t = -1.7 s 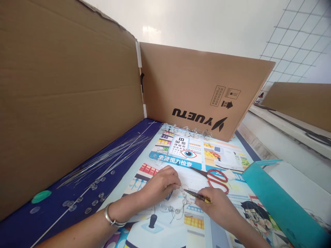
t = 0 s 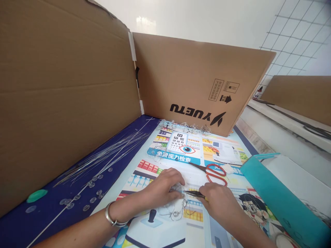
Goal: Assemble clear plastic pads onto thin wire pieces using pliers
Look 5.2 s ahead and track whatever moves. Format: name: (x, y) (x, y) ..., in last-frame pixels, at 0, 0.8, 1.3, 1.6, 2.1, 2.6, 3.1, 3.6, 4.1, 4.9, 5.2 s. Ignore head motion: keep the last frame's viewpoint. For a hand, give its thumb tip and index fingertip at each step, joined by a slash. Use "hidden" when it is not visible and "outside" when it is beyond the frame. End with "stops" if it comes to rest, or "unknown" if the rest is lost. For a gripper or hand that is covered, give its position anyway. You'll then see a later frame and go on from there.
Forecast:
yellow-handled needle-nose pliers: (199, 194) (197, 191) (196, 190) (194, 191) (193, 189) (193, 189) (192, 197) (192, 197) (190, 197) (191, 190) (191, 190)
bent wire piece with clear pads: (178, 207) (180, 205) (179, 204) (178, 204) (176, 203) (176, 204) (172, 203) stops
left hand: (153, 195)/(156, 185) (150, 192)/(158, 189) (147, 191)/(155, 189) (145, 191)/(153, 189) (149, 188)/(152, 189) (150, 185)/(151, 189) (148, 183)/(149, 189) (148, 183)/(149, 188) (147, 181)/(147, 186) stops
right hand: (172, 195)/(175, 197) (176, 190)/(175, 195) (176, 188)/(173, 192) (173, 187)/(171, 190) (171, 186)/(168, 186) (173, 186)/(169, 188) (172, 196)/(169, 198) (173, 196)/(169, 199) (172, 195)/(168, 198) (172, 190)/(167, 190) (171, 191)/(168, 193)

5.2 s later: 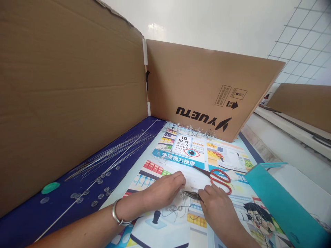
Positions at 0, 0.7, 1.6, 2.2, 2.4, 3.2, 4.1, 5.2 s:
right hand: (176, 196)/(172, 198) (175, 195)/(171, 197) (173, 196)/(167, 195) (172, 196)/(166, 194) (172, 196)/(166, 194) (171, 196)/(167, 194) (173, 197)/(169, 198) (177, 196)/(171, 199)

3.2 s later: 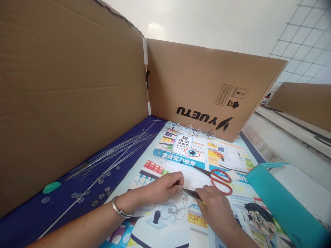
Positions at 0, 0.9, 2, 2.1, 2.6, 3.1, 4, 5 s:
left hand: (152, 184)/(151, 188) (152, 186)/(152, 190) (153, 186)/(153, 192) (153, 186)/(154, 192) (154, 188)/(153, 192) (148, 191)/(152, 191) (156, 189)/(153, 193) (158, 191)/(157, 193)
right hand: (172, 196)/(167, 194) (174, 198)/(170, 198) (178, 196)/(171, 199) (178, 196)/(172, 200) (176, 199)/(172, 202) (176, 198)/(170, 197) (179, 201)/(173, 196) (180, 200)/(175, 196)

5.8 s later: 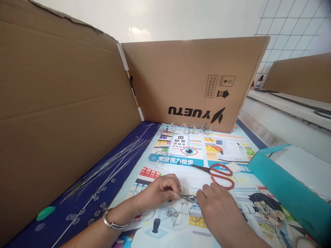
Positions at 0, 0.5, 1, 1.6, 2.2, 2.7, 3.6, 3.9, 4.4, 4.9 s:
yellow-handled needle-nose pliers: (194, 199) (195, 193) (199, 188) (198, 189) (194, 191) (194, 193) (192, 196) stops
left hand: (152, 195)/(150, 197) (149, 190)/(147, 191) (147, 197)/(143, 194) (147, 200)/(143, 196) (149, 187)/(144, 192) (148, 187)/(145, 192) (150, 189)/(147, 194) stops
right hand: (179, 200)/(173, 201) (175, 191)/(170, 189) (173, 189)/(168, 185) (172, 190)/(167, 188) (170, 192)/(165, 188) (171, 193)/(165, 187) (172, 193)/(166, 191) (172, 193)/(166, 191) (173, 193)/(167, 193) (173, 192)/(168, 195)

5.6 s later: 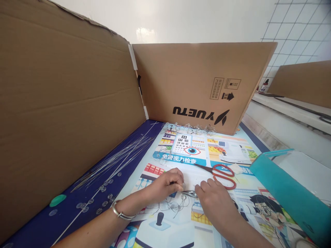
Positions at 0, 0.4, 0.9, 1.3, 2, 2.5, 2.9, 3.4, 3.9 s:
yellow-handled needle-nose pliers: (194, 194) (195, 194) (196, 192) (194, 194) (195, 192) (195, 191) (196, 190) stops
bent wire piece with clear pads: (177, 203) (177, 203) (176, 201) (176, 202) (177, 201) (177, 197) stops
left hand: (156, 186)/(151, 190) (155, 186)/(151, 190) (154, 183)/(150, 187) (154, 184)/(150, 188) (154, 183)/(151, 187) (147, 174)/(148, 175) (145, 180)/(148, 178) stops

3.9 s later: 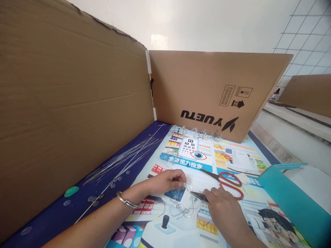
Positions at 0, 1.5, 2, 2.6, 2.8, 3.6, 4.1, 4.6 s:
yellow-handled needle-nose pliers: (203, 197) (205, 196) (200, 201) (191, 205) (187, 202) (210, 215) (215, 215) (216, 216)
bent wire piece with clear pads: (185, 203) (184, 203) (182, 192) (181, 183) (180, 181) (188, 194) (189, 198) (190, 199)
left hand: (155, 183)/(155, 183) (158, 182)/(158, 185) (152, 168)/(153, 172) (149, 162)/(151, 166) (147, 160)/(149, 164) (152, 172)/(154, 176) (153, 175)/(155, 179) (154, 176)/(155, 180)
right hand: (185, 198)/(176, 193) (182, 196)/(176, 191) (181, 200)/(172, 197) (174, 206)/(168, 205) (172, 203)/(165, 203) (193, 213)/(188, 215) (196, 211)/(190, 213) (196, 212)/(191, 215)

